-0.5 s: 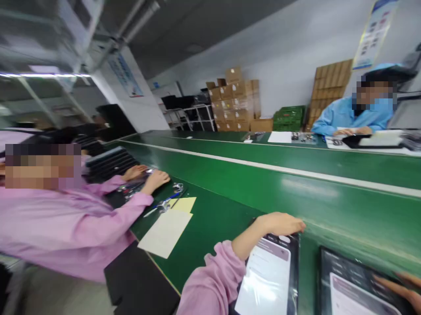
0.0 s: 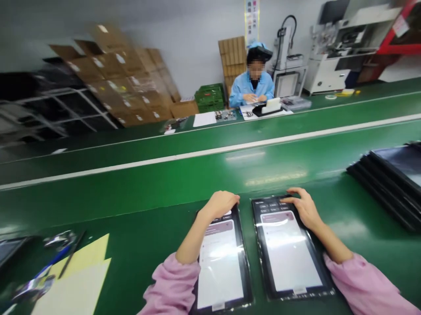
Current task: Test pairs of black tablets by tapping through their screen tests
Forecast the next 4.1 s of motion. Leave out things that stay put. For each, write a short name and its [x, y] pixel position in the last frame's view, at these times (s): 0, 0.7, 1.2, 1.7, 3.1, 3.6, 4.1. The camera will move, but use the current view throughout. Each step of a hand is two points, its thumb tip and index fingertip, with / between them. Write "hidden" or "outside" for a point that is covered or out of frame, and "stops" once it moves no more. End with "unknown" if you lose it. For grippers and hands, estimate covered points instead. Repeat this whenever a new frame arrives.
left hand: [238, 199]/[237, 207] [236, 192]/[235, 206] [264, 235]/[254, 230] [264, 233]/[252, 235] [225, 224]/[231, 208] [223, 220]/[232, 200] [225, 250]/[236, 201]
right hand: [294, 200]/[281, 202] [304, 191]/[289, 193] [297, 197]/[299, 206] [293, 195]/[291, 199] [288, 211]/[284, 189] [295, 205]/[295, 186] [294, 231]/[291, 192]

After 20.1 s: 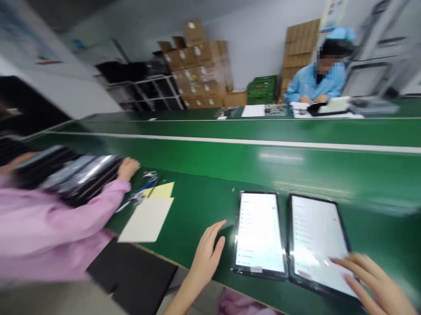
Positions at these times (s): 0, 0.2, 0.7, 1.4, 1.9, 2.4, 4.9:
left hand: [223, 236]/[227, 223] [237, 241]/[239, 224] [250, 266]/[252, 241] [246, 271]/[239, 233] [244, 262]/[237, 224] [254, 254]/[249, 223] [265, 214]/[262, 195]
right hand: [334, 274]/[318, 253] [304, 262]/[294, 242] [348, 274]/[332, 255] [345, 269]/[345, 247] [331, 259]/[328, 240] [338, 249]/[339, 227] [337, 204]/[323, 210]

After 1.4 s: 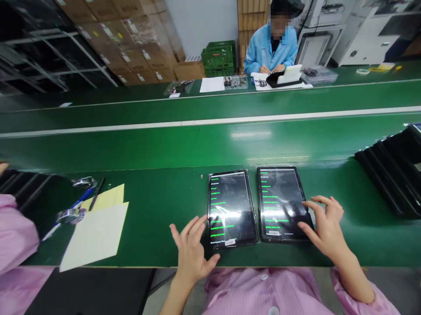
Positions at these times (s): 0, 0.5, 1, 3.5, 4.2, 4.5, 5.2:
left hand: [219, 249]/[207, 219] [217, 241]/[205, 210] [228, 230]/[219, 205] [233, 192]/[229, 175] [249, 161]/[247, 174] [251, 158]/[243, 174] [254, 172]/[253, 176]
right hand: [298, 217]/[297, 201] [289, 212]/[286, 199] [293, 204]/[293, 187] [292, 168]/[283, 175] [300, 164]/[290, 172] [303, 163]/[292, 170] [297, 161]/[289, 170]

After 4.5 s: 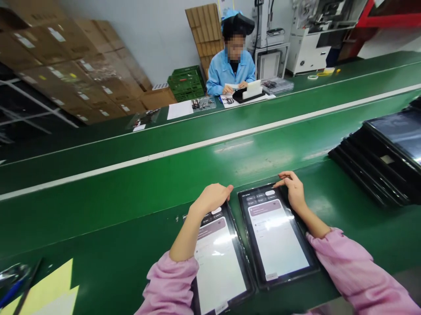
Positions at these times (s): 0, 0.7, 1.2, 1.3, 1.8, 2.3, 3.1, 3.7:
left hand: [231, 185]/[226, 204] [237, 200]/[238, 203] [230, 198]/[230, 194] [226, 201]/[225, 194] [216, 221]/[221, 187] [216, 209]/[217, 187] [228, 230]/[232, 211] [230, 229]/[234, 211]
right hand: [285, 177]/[276, 186] [279, 176]/[274, 186] [284, 174]/[273, 182] [279, 179]/[271, 186] [280, 200]/[269, 178] [278, 188]/[277, 168] [283, 205]/[284, 196] [284, 207]/[287, 202]

